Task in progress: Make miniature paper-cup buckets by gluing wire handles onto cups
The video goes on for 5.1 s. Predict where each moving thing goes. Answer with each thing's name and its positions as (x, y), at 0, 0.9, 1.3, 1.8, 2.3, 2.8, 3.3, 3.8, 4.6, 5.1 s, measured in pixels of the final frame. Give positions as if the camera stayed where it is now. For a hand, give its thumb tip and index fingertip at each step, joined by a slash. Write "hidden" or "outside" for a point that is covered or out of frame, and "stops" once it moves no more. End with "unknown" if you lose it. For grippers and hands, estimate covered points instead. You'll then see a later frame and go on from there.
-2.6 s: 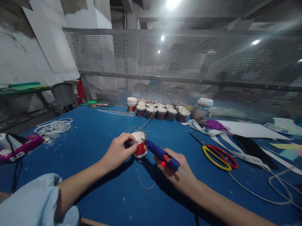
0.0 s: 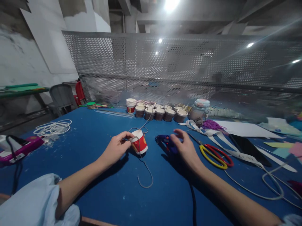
red and white paper cup: (139, 143) (146, 146) (146, 147) (145, 148) (141, 151) (140, 144) (139, 148) (141, 146) stops
blue hot glue gun: hidden (167, 140) (167, 140) (167, 140) (167, 140) (167, 140) (169, 142) (170, 140) (168, 157) (167, 156)
left hand: (131, 142)/(135, 140) (146, 151)/(146, 153) (147, 154)/(148, 156) (146, 154)/(146, 157) (135, 146)/(136, 150) (136, 142)/(137, 146) (135, 144)/(135, 148) (137, 145)/(137, 148) stops

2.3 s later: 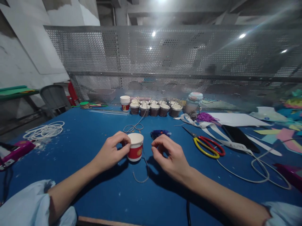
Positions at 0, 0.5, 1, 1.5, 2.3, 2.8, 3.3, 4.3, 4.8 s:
red and white paper cup: (135, 148) (133, 141) (133, 145) (134, 143) (134, 141) (135, 142) stops
blue hot glue gun: (160, 134) (160, 134) (162, 136) (163, 135) (159, 151) (159, 151) (162, 146) (163, 144) (166, 140)
right hand: (155, 146)/(154, 149) (178, 130)/(173, 128) (157, 140)/(159, 143) (159, 138)/(158, 142) (152, 155)/(156, 160) (153, 155)/(156, 159) (154, 151)/(159, 157) (155, 147)/(161, 154) (158, 142)/(160, 150)

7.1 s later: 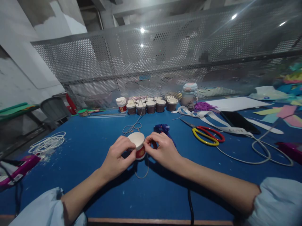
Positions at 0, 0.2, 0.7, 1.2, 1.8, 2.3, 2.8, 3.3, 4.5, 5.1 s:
red and white paper cup: (138, 145) (138, 145) (139, 150) (138, 145) (135, 144) (137, 143) (137, 144) (137, 145) (135, 133) (134, 136)
thin grey wire piece: (148, 167) (148, 167) (149, 167) (148, 166) (146, 168) (146, 168) (146, 167) (147, 166) (145, 157) (145, 157)
left hand: (136, 148)/(135, 153) (136, 149)/(136, 153) (133, 149)/(132, 153) (132, 149)/(129, 152) (131, 147)/(135, 147) (138, 148)/(137, 150) (140, 149)/(138, 152) (137, 148)/(137, 152) (133, 137)/(133, 140) (131, 140)/(134, 142)
right hand: (146, 143)/(146, 148) (145, 143)/(147, 148) (146, 142)/(147, 146) (144, 147)/(144, 142) (142, 150)/(141, 147) (143, 149)/(144, 153) (145, 147)/(145, 152) (144, 147)/(145, 150) (161, 137)/(162, 138) (164, 136)/(161, 135)

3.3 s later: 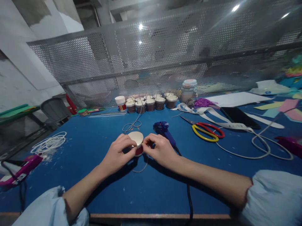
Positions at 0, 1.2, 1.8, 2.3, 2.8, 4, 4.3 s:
red and white paper cup: (136, 143) (135, 131) (133, 134) (137, 136) (138, 139) stops
blue hot glue gun: (163, 131) (163, 128) (165, 125) (166, 137) (162, 146) stops
thin grey wire piece: (147, 163) (145, 154) (145, 154) (143, 153) (145, 155) stops
left hand: (137, 146)/(137, 150) (132, 135)/(133, 138) (131, 139)/(133, 140) (131, 135)/(132, 138) (133, 138)/(134, 141) (132, 139)/(132, 142) (132, 139)/(132, 143)
right hand: (144, 144)/(145, 147) (160, 135)/(162, 136) (163, 133)/(161, 133) (160, 142)/(164, 145) (155, 149)/(159, 153) (155, 147)/(162, 152) (154, 147)/(161, 153)

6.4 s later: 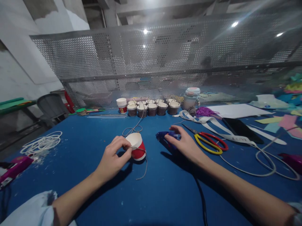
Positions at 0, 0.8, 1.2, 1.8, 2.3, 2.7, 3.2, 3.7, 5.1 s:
red and white paper cup: (137, 146) (145, 154) (145, 155) (146, 157) (130, 139) (125, 136) (127, 143) (127, 145) (119, 136)
thin grey wire piece: (146, 163) (145, 174) (149, 158) (150, 158) (138, 154) (131, 153) (132, 160) (131, 161) (128, 150)
left hand: (130, 146)/(130, 151) (141, 156)/(141, 161) (142, 157)/(142, 163) (141, 158)/(140, 165) (124, 141)/(126, 143) (122, 137)/(123, 139) (124, 143)/(124, 146) (122, 144)/(124, 147) (117, 138)/(117, 140)
right hand: (166, 134)/(169, 128) (151, 155)/(152, 160) (154, 154)/(154, 160) (156, 149)/(157, 155) (144, 144)/(142, 140) (129, 136)/(131, 134) (132, 142)/(131, 145) (132, 141)/(133, 145) (176, 129)/(181, 127)

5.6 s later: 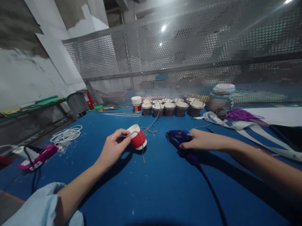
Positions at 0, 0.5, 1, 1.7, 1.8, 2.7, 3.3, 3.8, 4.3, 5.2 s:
red and white paper cup: (137, 137) (141, 143) (142, 145) (143, 145) (143, 144) (143, 146) (144, 146) (144, 146) (143, 146) (148, 157)
blue hot glue gun: (181, 139) (171, 142) (169, 150) (167, 153) (169, 151) (170, 148) (169, 152) (170, 150) (174, 134) (178, 141)
thin grey wire piece: (142, 144) (144, 148) (145, 149) (144, 148) (146, 148) (147, 150) (146, 150) (147, 151) (147, 153) (149, 160)
left hand: (133, 136)/(132, 138) (136, 140)/(135, 143) (138, 142)/(136, 146) (138, 143)/(137, 147) (137, 143)/(136, 146) (137, 143)/(134, 147) (135, 143)/(134, 147) (135, 143)/(133, 147) (136, 143)/(133, 148) (144, 159)/(142, 164)
right hand: (180, 146)/(187, 150) (168, 154)/(167, 147) (165, 158)/(171, 163) (163, 161)/(170, 167) (164, 158)/(171, 164) (166, 157)/(172, 163) (165, 161)/(172, 166) (165, 158)/(175, 166) (169, 136)/(172, 141) (150, 160)/(155, 163)

